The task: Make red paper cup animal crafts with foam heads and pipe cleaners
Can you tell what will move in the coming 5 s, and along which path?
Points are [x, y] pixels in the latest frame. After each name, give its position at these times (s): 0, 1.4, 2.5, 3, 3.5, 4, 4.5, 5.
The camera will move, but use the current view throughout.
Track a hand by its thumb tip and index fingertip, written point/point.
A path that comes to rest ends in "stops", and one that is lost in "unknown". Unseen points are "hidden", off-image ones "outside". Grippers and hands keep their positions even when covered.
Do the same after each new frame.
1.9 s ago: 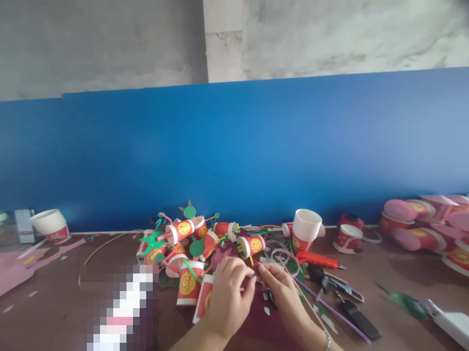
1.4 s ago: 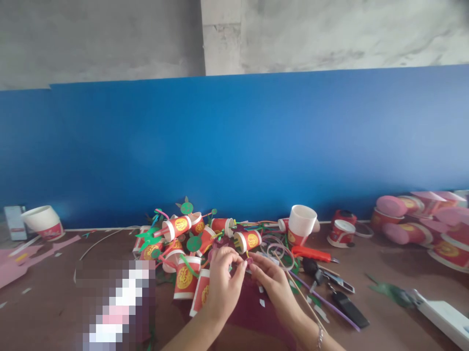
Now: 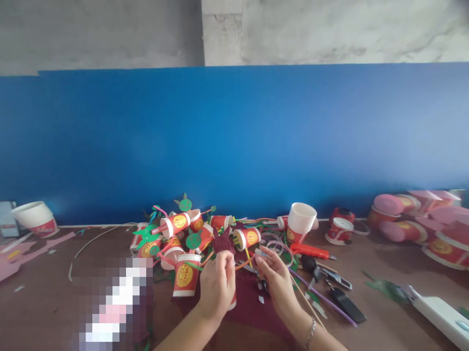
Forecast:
left hand: [229, 261]/[233, 259] [241, 278]/[251, 285] [245, 280]/[255, 287] [244, 281]/[254, 287] [244, 280]/[253, 287] [239, 272]/[247, 278] [241, 267]/[246, 260] [239, 265]/[243, 268]
right hand: [257, 256]/[258, 249] [255, 257]/[261, 248] [252, 258]/[252, 258] [252, 258]/[254, 267] [256, 254]/[256, 268] [258, 253]/[250, 246] [255, 257]/[254, 254] [259, 258]/[260, 253]

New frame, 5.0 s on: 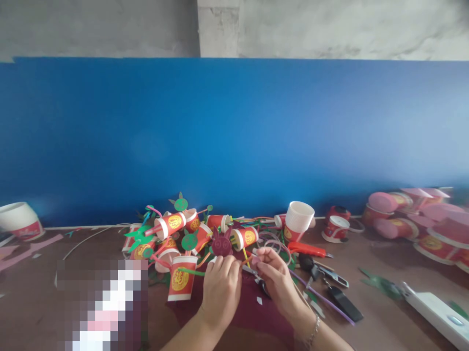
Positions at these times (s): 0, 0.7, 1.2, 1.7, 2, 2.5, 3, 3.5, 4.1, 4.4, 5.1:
small maroon foam circle: [254, 255] [250, 256] [249, 256] [249, 255] hidden hidden hidden hidden hidden hidden [235, 255]
left hand: [236, 267]/[240, 269] [240, 269]/[244, 269] [240, 272]/[244, 271] [241, 273]/[245, 273] [240, 271]/[244, 272] [237, 267]/[241, 268] [236, 266]/[239, 270] [231, 262]/[234, 264] [235, 264]/[239, 268] [229, 261]/[234, 261] [222, 255]/[229, 254]
right hand: [258, 260]/[259, 253] [251, 257]/[250, 255] [249, 258]/[246, 261] [248, 260]/[251, 271] [245, 258]/[249, 275] [241, 254]/[244, 269] [243, 248]/[238, 259] [241, 251]/[232, 250] [240, 252]/[240, 263] [244, 249]/[239, 260] [249, 273]/[245, 276]

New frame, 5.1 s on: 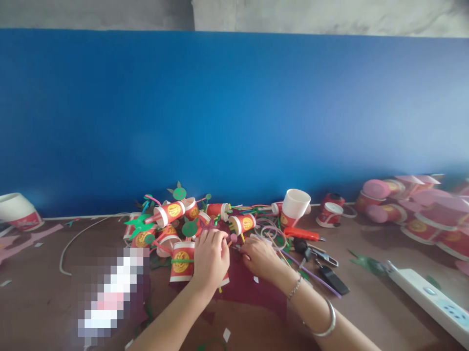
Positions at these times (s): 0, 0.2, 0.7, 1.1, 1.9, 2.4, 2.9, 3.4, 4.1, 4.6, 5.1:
small maroon foam circle: hidden hidden hidden hidden [255, 261] [245, 257] [246, 252] [239, 251] stops
left hand: [221, 240]/[227, 239] [243, 266]/[252, 266] [264, 327]/[258, 322] [261, 316]/[259, 314] [254, 280]/[258, 260] [250, 262]/[253, 258] [249, 262]/[246, 244] [243, 255]/[244, 248] [244, 252]/[241, 259] [241, 253]/[239, 262] [235, 249]/[241, 255]
right hand: [246, 256]/[243, 259] [247, 259]/[245, 262] [249, 270]/[245, 265] [247, 265]/[247, 266] [266, 258]/[267, 270] [266, 246]/[263, 247] [254, 251]/[255, 254] [255, 252]/[255, 256] [252, 251]/[254, 259] [247, 253]/[251, 257] [264, 243]/[265, 248]

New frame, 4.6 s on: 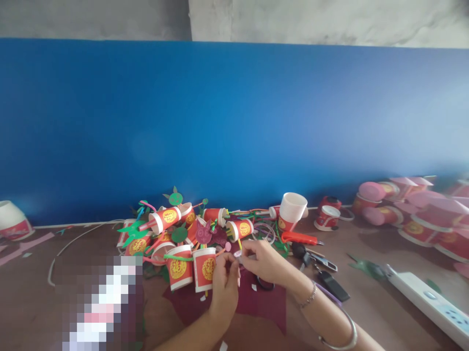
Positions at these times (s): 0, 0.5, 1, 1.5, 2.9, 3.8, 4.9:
left hand: [238, 259]/[237, 269] [232, 255]/[238, 262] [229, 252]/[239, 260] [232, 249]/[241, 258] unknown
right hand: [244, 259]/[249, 263] [262, 248]/[262, 254] [247, 254]/[245, 259] [243, 264]/[240, 275] [239, 264]/[233, 265] [238, 251]/[245, 263] [239, 250]/[246, 259]

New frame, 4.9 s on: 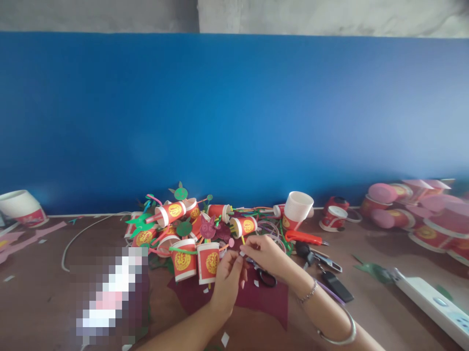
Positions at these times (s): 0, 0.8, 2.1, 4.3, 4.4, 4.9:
red paper cup animal with maroon foam head: [208, 262] [208, 262] [208, 262] [225, 258] [231, 255] [231, 253]
small maroon foam circle: [241, 253] [242, 257] [238, 252] hidden hidden [198, 233]
left hand: [242, 252]/[243, 265] [246, 261]/[245, 274] [240, 251]/[237, 255] [214, 246]/[211, 248] [210, 240]/[208, 243] [198, 230]/[197, 233]
right hand: [243, 246]/[249, 256] [250, 258]/[252, 269] [249, 248]/[249, 257] [219, 261]/[226, 246] [224, 257]/[230, 245] [227, 255]/[231, 243]

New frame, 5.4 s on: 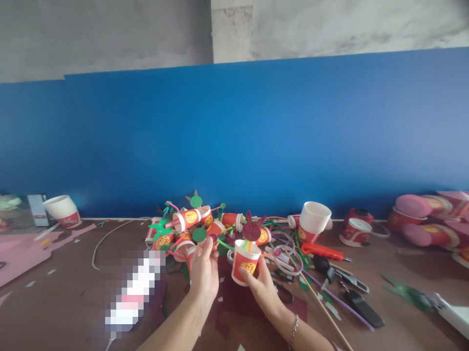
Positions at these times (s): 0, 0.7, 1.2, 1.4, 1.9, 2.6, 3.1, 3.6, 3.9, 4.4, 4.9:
red paper cup animal with maroon foam head: [245, 263] [243, 266] [241, 267] [242, 266] [242, 266] [240, 272] [240, 272] [234, 270] [234, 279] [235, 283] [243, 288]
left hand: [214, 237]/[210, 240] [213, 236]/[208, 241] [213, 235]/[204, 239] [215, 236]/[206, 234] [219, 236]/[216, 233] [230, 240]/[228, 236] [229, 241]/[229, 239] [225, 238]/[222, 240] [226, 241]/[225, 245] [230, 244]/[229, 248] [236, 249]/[235, 251]
right hand: [242, 265]/[245, 253] [238, 270]/[243, 252] [236, 273]/[242, 252] [237, 273]/[243, 253] [237, 272]/[243, 252] [235, 277]/[239, 251] [235, 277]/[238, 250] [257, 254]/[248, 246] [259, 243]/[250, 239] [249, 247]/[241, 248] [251, 248]/[251, 262]

